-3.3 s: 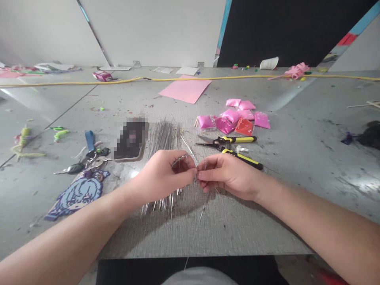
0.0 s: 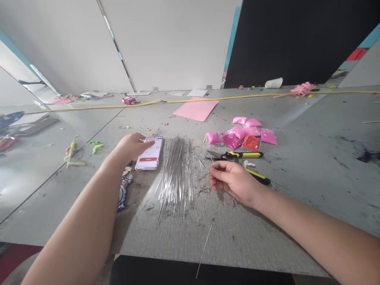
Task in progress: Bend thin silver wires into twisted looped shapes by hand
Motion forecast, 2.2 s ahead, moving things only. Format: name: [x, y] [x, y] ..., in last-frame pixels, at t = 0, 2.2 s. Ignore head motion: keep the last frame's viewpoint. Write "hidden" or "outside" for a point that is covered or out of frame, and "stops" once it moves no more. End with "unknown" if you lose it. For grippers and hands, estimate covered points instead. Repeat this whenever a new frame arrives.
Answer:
long thin silver wire: [213, 219] [218, 204]

